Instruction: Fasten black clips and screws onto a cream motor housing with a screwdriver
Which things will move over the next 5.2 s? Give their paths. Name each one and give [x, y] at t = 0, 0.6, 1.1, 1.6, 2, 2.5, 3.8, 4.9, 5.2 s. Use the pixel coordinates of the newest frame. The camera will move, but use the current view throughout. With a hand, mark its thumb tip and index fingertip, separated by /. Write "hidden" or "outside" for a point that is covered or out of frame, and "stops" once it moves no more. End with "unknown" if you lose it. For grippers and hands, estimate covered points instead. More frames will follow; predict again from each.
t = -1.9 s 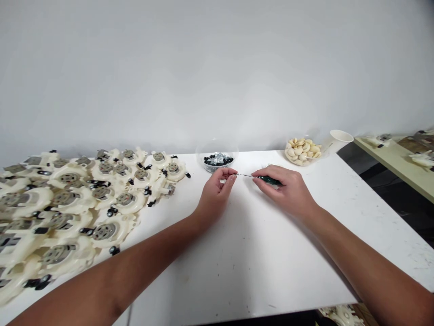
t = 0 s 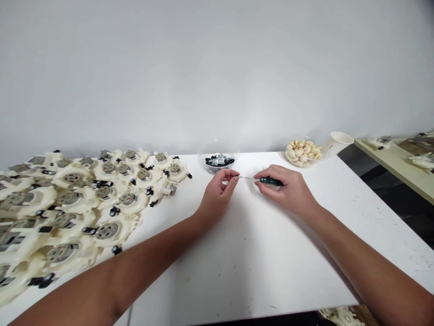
green-handled screwdriver: [262, 179] [262, 180] [262, 180] [263, 178] [263, 178] [263, 178] [320, 153] [281, 163] [269, 177]
small black clip with screw: [239, 177] [239, 177] [239, 177] [239, 176] [239, 176] [239, 177] [238, 177] [250, 179] [246, 182]
left hand: [238, 178]/[238, 177] [239, 178]/[239, 177] [238, 178]/[238, 177] [237, 177]/[238, 176] [237, 178]/[238, 176] [237, 178]/[238, 177] [236, 178]/[238, 177] [246, 183]/[247, 183] [244, 182]/[245, 182]
right hand: [260, 183]/[255, 181] [263, 186]/[262, 181] [264, 186]/[261, 182] [262, 182]/[257, 177] [262, 182]/[257, 177] [261, 181]/[257, 178] [301, 153]/[298, 161] [272, 162]/[271, 167] [257, 176]/[255, 181]

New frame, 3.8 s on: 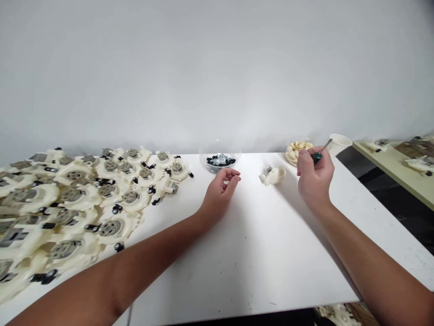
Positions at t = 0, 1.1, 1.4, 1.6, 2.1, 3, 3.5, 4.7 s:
green-handled screwdriver: [319, 154] [281, 163] [270, 177] [265, 179] [263, 180] [262, 185] stops
small black clip with screw: [239, 177] [250, 179] [247, 182] stops
left hand: [237, 177]/[239, 177] [247, 182]/[248, 183] [245, 181]/[246, 181] [246, 181]/[246, 180] [249, 183]/[249, 183] stops
right hand: [301, 154]/[298, 161] [272, 163]/[271, 167] [258, 176]/[256, 181] [255, 181]/[251, 182] [254, 182]/[253, 177] [257, 188]/[254, 184] [256, 187]/[255, 185] [258, 186]/[251, 182]

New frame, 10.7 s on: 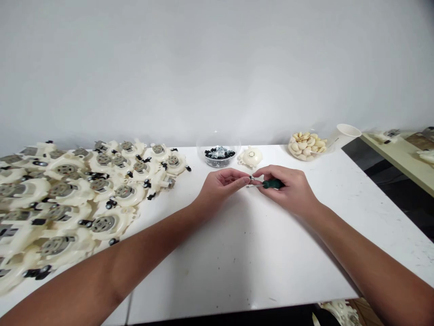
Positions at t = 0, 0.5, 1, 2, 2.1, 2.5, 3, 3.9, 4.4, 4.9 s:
green-handled screwdriver: [264, 184] [264, 184] [264, 183] [264, 179] [265, 180] [261, 173] [261, 171] [261, 170] [262, 169] [264, 172]
small black clip with screw: [252, 178] [251, 179] [251, 178] [250, 178] [251, 178] [233, 168] [233, 168] [235, 168] [235, 169] [237, 171]
left hand: [250, 179]/[251, 180] [251, 180]/[250, 181] [251, 181]/[249, 180] [252, 182]/[250, 180] [250, 180]/[248, 179] [232, 169]/[233, 173] [232, 168]/[234, 175] [234, 169]/[234, 175] [235, 170]/[235, 176] [237, 172]/[236, 176]
right hand: [259, 184]/[255, 179] [259, 185]/[255, 178] [260, 183]/[255, 184] [258, 182]/[254, 181] [257, 182]/[256, 178] [263, 178]/[260, 174] [263, 175]/[259, 169] [264, 174]/[260, 169] [263, 174]/[264, 170] [265, 174]/[268, 175]

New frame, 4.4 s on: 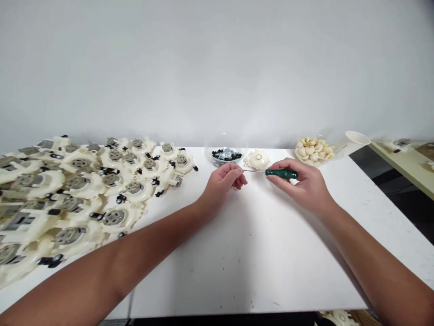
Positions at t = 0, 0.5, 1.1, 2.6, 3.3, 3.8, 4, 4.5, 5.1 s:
green-handled screwdriver: [270, 172] [272, 175] [269, 175] [271, 171] [272, 175] [273, 175] [276, 177] [270, 173] [280, 159]
left hand: [242, 171]/[242, 178] [244, 173]/[243, 177] [243, 172]/[242, 176] [246, 174]/[244, 173] [246, 175]/[245, 173] [246, 176]/[247, 174] [250, 179]/[250, 177] [245, 174]/[245, 173] [247, 176]/[247, 177]
right hand: [271, 177]/[271, 173] [273, 176]/[275, 178] [270, 176]/[273, 181] [272, 175]/[273, 174] [271, 178]/[274, 175] [275, 169]/[276, 182] [276, 169]/[281, 185] [271, 174]/[271, 175] [274, 165]/[275, 163]

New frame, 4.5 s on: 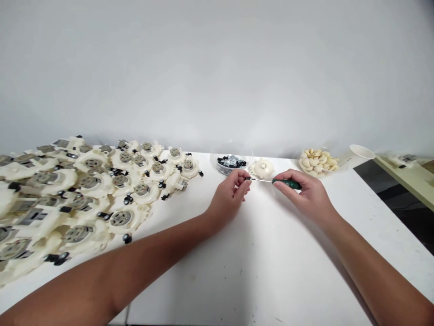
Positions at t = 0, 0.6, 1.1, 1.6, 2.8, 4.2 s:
green-handled screwdriver: [276, 182] [286, 168] [287, 168] [276, 178] [282, 177] [280, 192]
cream motor housing: [262, 168] [262, 168] [265, 177] [265, 180] [272, 196] [258, 184]
small black clip with screw: [248, 178] [252, 182] [253, 182] [254, 184] [255, 184] [263, 187]
left hand: [251, 182]/[250, 181] [253, 183]/[253, 185] [255, 184]/[254, 185] [252, 182]/[252, 186] [255, 184]/[254, 188] [262, 190]/[260, 193]
right hand: [276, 183]/[276, 184] [280, 174]/[280, 173] [271, 186]/[276, 170] [267, 189]/[274, 184] [276, 177]/[284, 193] [268, 191]/[263, 187]

